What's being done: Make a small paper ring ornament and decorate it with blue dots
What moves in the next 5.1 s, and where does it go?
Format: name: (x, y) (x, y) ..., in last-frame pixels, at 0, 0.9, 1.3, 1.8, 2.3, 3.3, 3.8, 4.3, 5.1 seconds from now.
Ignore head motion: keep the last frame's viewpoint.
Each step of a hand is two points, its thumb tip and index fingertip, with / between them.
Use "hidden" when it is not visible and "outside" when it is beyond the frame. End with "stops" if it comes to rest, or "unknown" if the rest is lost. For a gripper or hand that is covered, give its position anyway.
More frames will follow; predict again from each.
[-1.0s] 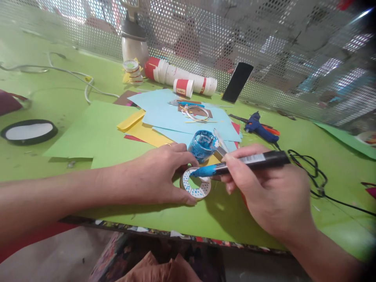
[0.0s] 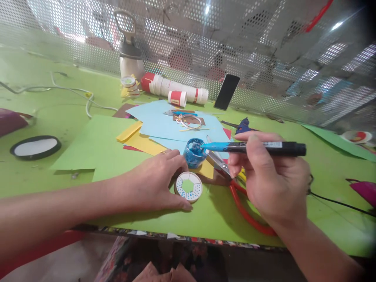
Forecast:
black marker pen with blue-painted tip: (253, 147) (232, 136) (208, 140) (252, 126) (231, 150) (228, 167) (224, 172) (222, 171) (221, 176)
left hand: (190, 207)/(185, 177) (187, 200)/(192, 178) (183, 200)/(191, 181) (185, 202)/(190, 180) (192, 201)/(190, 181) (188, 203)/(190, 179) stops
right hand: (248, 142)/(237, 141) (233, 130)/(224, 140) (201, 143)/(197, 146) (248, 122)/(238, 130) (227, 137)/(228, 152) (218, 166)/(212, 166) (212, 171)/(205, 172) (209, 170)/(203, 172) (207, 174)/(202, 177)

